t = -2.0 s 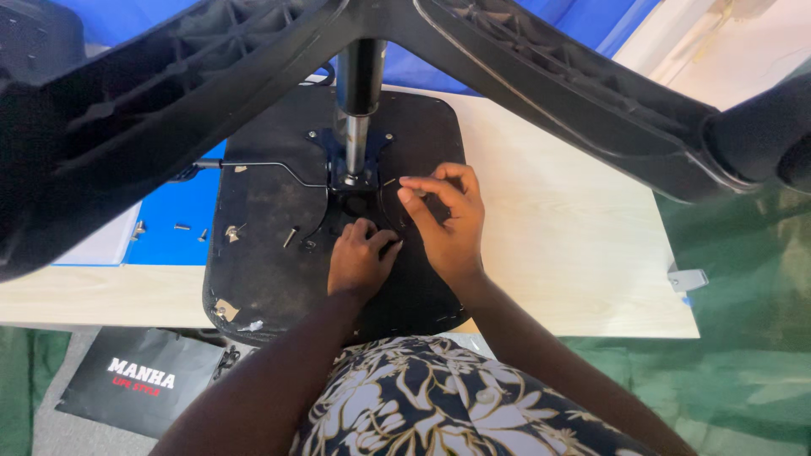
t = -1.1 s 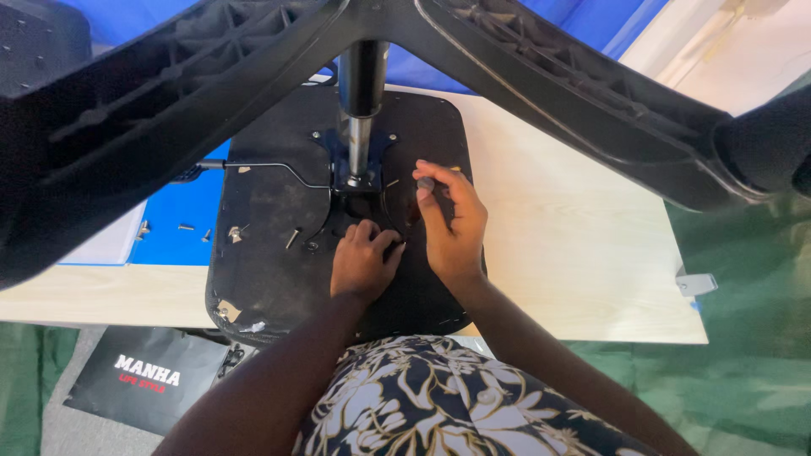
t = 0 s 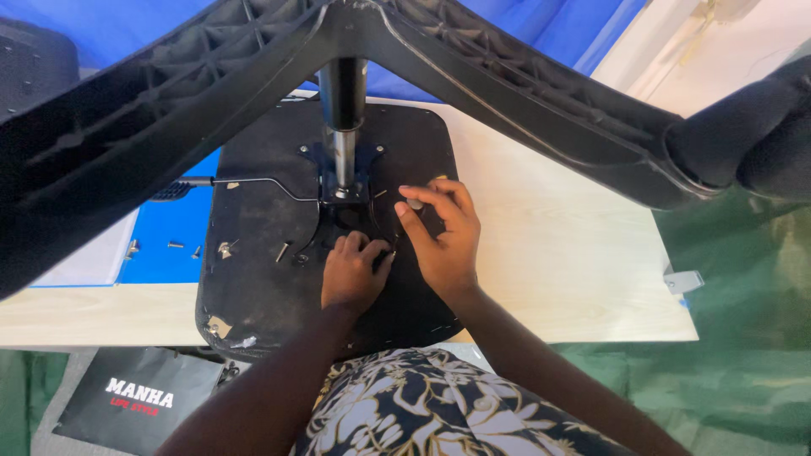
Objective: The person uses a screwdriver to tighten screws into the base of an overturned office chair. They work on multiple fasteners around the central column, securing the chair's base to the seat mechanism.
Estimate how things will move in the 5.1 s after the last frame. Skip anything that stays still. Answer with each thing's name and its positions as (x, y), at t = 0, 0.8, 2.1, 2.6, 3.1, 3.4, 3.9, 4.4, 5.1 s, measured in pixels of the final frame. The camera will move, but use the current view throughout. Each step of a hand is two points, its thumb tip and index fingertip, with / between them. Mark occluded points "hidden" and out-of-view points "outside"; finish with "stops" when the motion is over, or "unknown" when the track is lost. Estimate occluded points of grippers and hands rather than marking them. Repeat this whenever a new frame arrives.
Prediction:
left hand: (389, 260)/(387, 248) (391, 261)/(386, 250) (402, 270)/(396, 239) stops
right hand: (402, 208)/(407, 189) (415, 203)/(411, 182) (413, 208)/(406, 194) (421, 204)/(414, 182) (416, 205)/(411, 185) (410, 206)/(406, 192) (415, 206)/(408, 187) (420, 206)/(410, 189) (411, 204)/(408, 188)

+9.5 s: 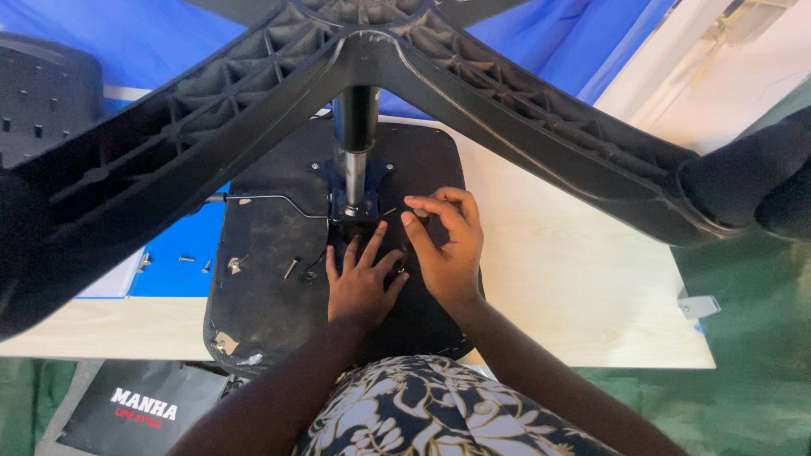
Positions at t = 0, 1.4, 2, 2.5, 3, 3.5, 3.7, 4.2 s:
right hand: (409, 217)/(413, 200) (415, 216)/(415, 197) (425, 212)/(425, 189) (422, 211)/(423, 189) (416, 214)/(417, 194) (412, 215)/(417, 193) (425, 212)/(413, 194) (417, 215)/(415, 194)

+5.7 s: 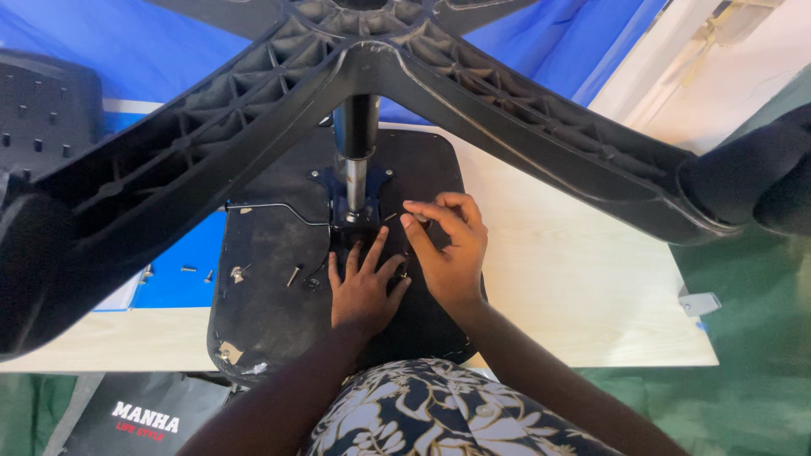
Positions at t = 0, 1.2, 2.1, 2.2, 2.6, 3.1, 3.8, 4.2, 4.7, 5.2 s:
right hand: (407, 220)/(410, 204) (409, 221)/(412, 203) (422, 216)/(415, 198) (422, 217)/(412, 202) (412, 220)/(417, 202) (407, 222)/(410, 208) (410, 219)/(414, 202) (425, 217)/(418, 198) (413, 221)/(416, 202) (412, 220)/(414, 205)

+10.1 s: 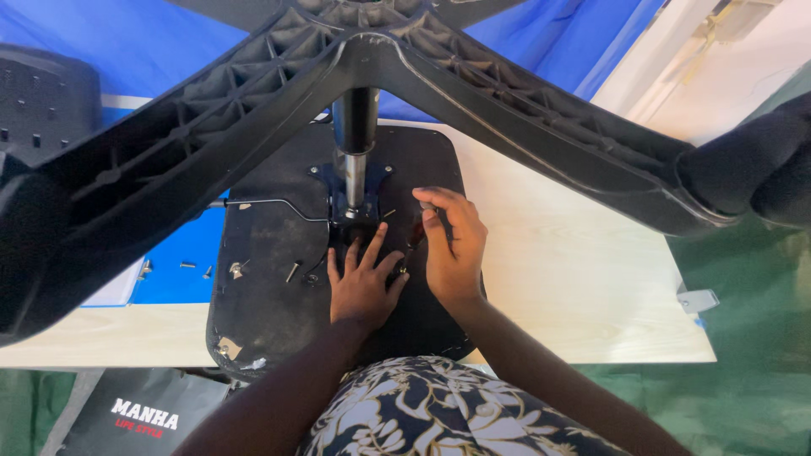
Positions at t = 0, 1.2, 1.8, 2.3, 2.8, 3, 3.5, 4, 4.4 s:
right hand: (427, 208)/(419, 193) (428, 207)/(417, 193) (430, 206)/(419, 191) (422, 208)/(422, 191) (412, 212)/(412, 197) (425, 209)/(417, 194) (414, 212)/(414, 196) (410, 213)/(413, 199) (422, 209)/(416, 193)

